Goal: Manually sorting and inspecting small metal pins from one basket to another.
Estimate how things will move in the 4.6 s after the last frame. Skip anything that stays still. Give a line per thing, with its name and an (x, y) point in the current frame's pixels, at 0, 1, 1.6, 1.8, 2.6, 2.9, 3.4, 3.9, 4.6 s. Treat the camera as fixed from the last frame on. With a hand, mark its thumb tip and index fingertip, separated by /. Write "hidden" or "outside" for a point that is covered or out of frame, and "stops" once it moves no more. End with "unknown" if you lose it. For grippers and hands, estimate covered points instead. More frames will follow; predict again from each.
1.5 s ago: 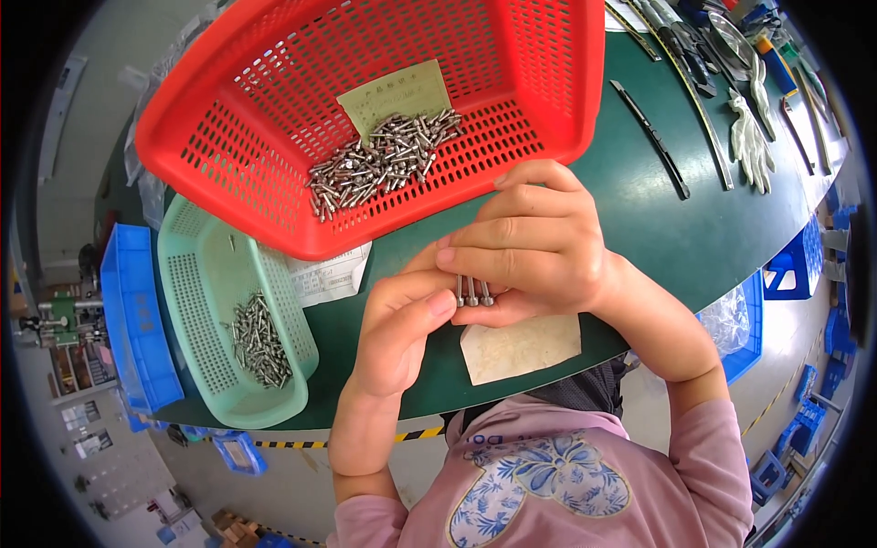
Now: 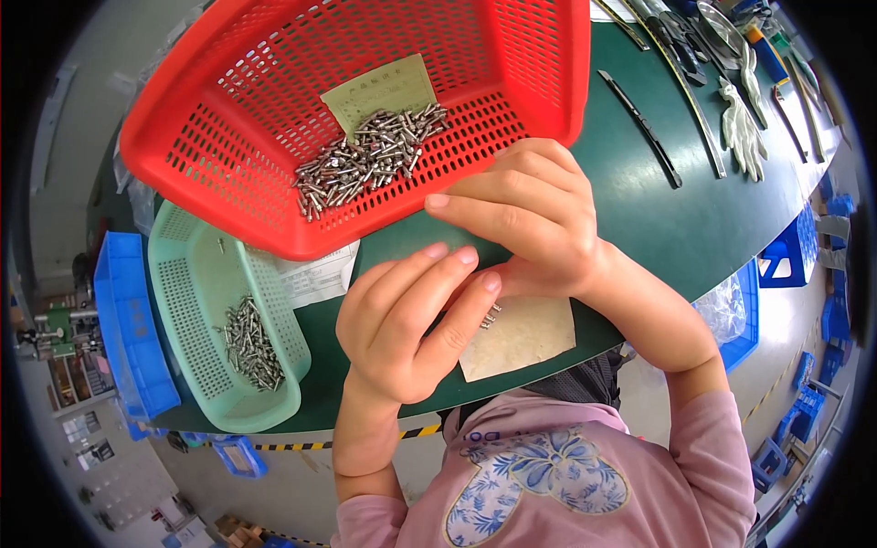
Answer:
bunch of small metal pins: (489, 315) (476, 299) hidden hidden hidden hidden hidden hidden hidden
left hand: (477, 285)/(489, 273) (458, 275)/(464, 263) (287, 298)/(257, 276) (382, 206)/(365, 201) (358, 183)/(349, 186) (379, 183)/(372, 179) (468, 137)/(470, 152) (490, 99)/(497, 114) (493, 152)/(505, 183)
right hand: (457, 267)/(442, 198) (454, 256)/(434, 195) (424, 181)/(443, 167) (431, 166)/(444, 162) (468, 186)/(476, 186) (474, 184)/(482, 181) (500, 130)/(503, 124) (506, 103)/(505, 93) (503, 181)/(470, 142)

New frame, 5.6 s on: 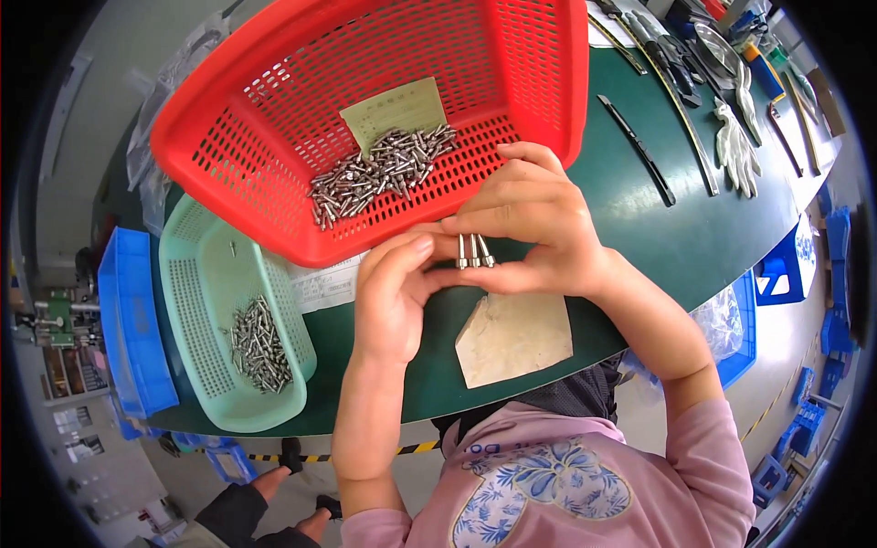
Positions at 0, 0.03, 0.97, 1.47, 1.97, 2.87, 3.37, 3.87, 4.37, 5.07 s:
bunch of small metal pins: (474, 253) (473, 256) (482, 304) (481, 303) (480, 302) (446, 262) (462, 265) (486, 259) (473, 273) (488, 290)
left hand: (423, 239)/(459, 232) (420, 246)/(453, 236) (485, 289)/(495, 266) (484, 292)/(495, 266) unknown
right hand: (464, 271)/(453, 226) (463, 274)/(453, 228) (475, 336)/(448, 283) (475, 333)/(450, 282) (473, 335)/(448, 282) (469, 308)/(456, 266) (468, 301)/(460, 267) (468, 285)/(466, 228) (467, 284)/(456, 241) (477, 267)/(460, 192)

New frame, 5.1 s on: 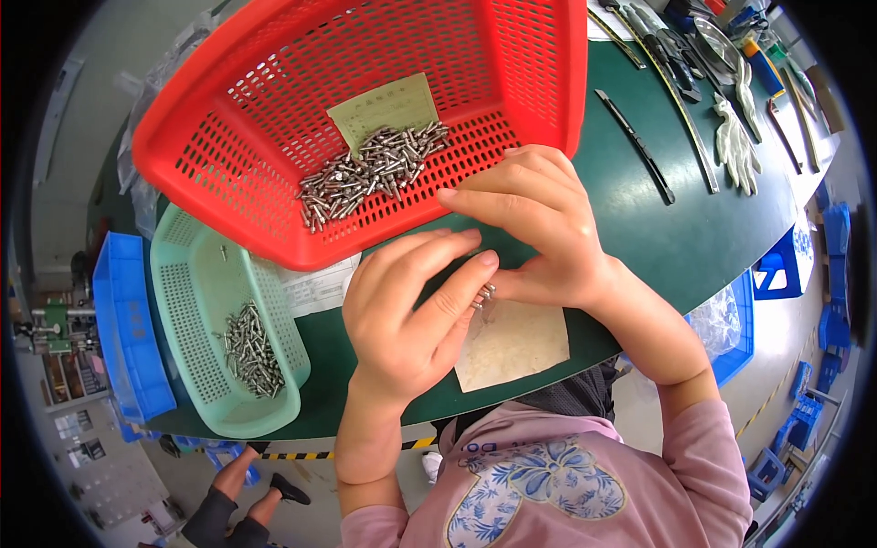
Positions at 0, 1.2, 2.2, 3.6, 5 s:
bunch of small metal pins: hidden hidden (456, 181) (397, 200) (477, 191)
left hand: (475, 282)/(490, 254) (281, 295)/(258, 278) (391, 172)/(390, 162) (390, 213)/(386, 203) (405, 180)/(393, 190)
right hand: (472, 269)/(454, 194) (476, 222)/(463, 194) (472, 186)/(474, 182) (406, 225)/(416, 216) (467, 214)/(468, 180)

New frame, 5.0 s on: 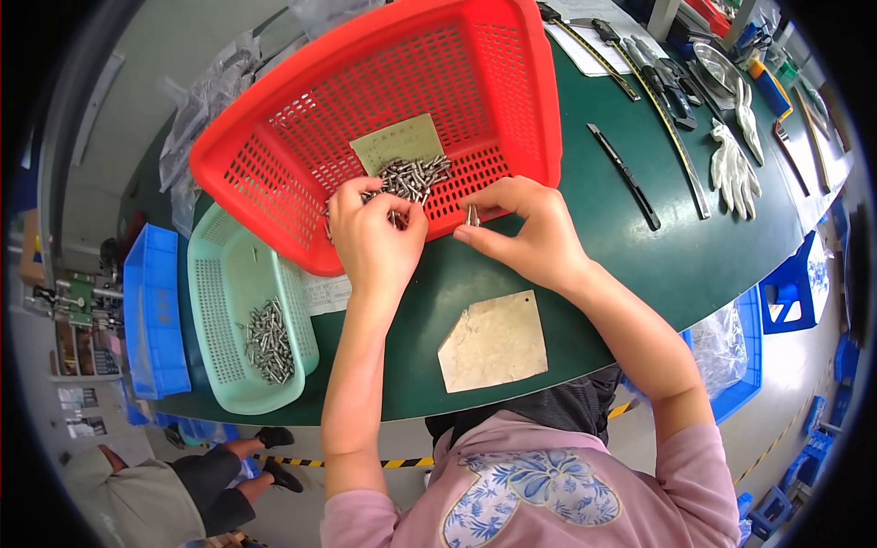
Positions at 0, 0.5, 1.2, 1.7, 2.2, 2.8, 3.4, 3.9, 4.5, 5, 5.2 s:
bunch of small metal pins: (471, 216) (460, 246) (459, 313) (462, 314) (464, 308) (465, 301) (460, 290) (458, 292) (485, 316) hidden hidden
left hand: (415, 206)/(404, 214) (437, 250)/(450, 253) (457, 299)/(467, 279) (459, 304)/(469, 284) unknown
right hand: (462, 235)/(464, 206) (461, 258)/(457, 224) (459, 338)/(442, 293) (462, 338)/(439, 292) unknown

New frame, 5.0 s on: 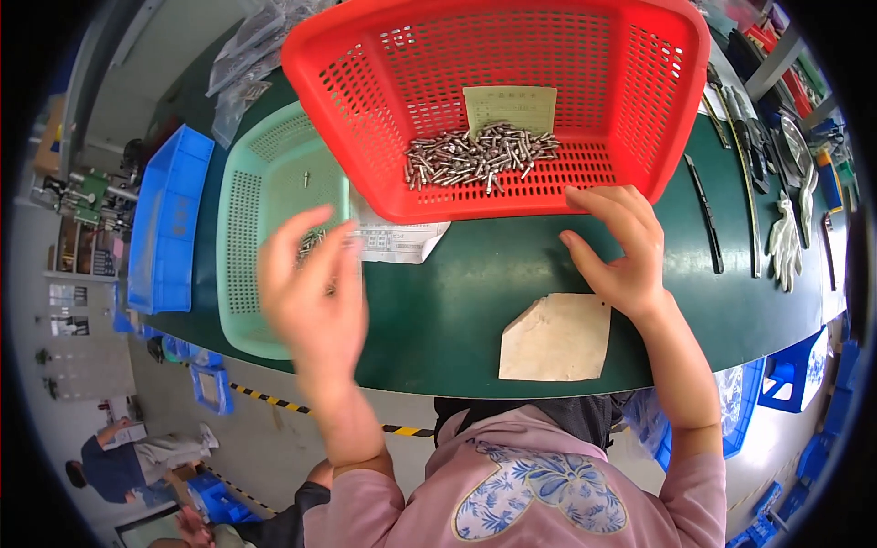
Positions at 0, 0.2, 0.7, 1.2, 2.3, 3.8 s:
left hand: (359, 247)/(348, 224) (294, 263)/(280, 248) (476, 182)/(465, 180) (504, 178)/(490, 179) (528, 233)/(536, 234) (505, 225)/(516, 227)
right hand: (569, 237)/(570, 190) (561, 238)/(558, 200) (507, 192)/(512, 187) (537, 171)/(548, 171) (535, 246)/(528, 203) (533, 243)/(535, 200)

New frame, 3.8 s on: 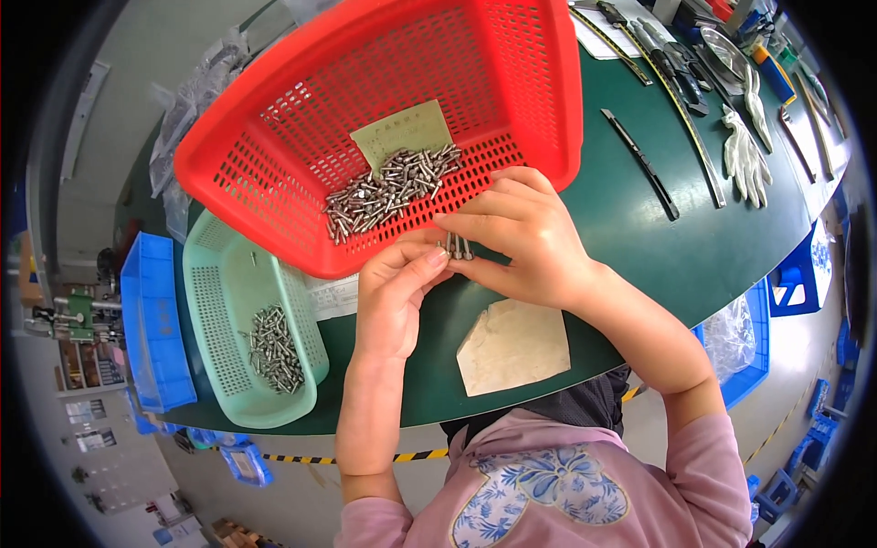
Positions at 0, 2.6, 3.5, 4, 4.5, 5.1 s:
bunch of small metal pins: (458, 247) (485, 272) (478, 282) stops
left hand: (429, 254)/(441, 252) (469, 267)/(488, 268) (434, 279)/(482, 276) (427, 282)/(483, 276) stops
right hand: (461, 262)/(445, 223) (471, 289)/(448, 244) (461, 298)/(457, 255) (456, 315)/(455, 258) stops

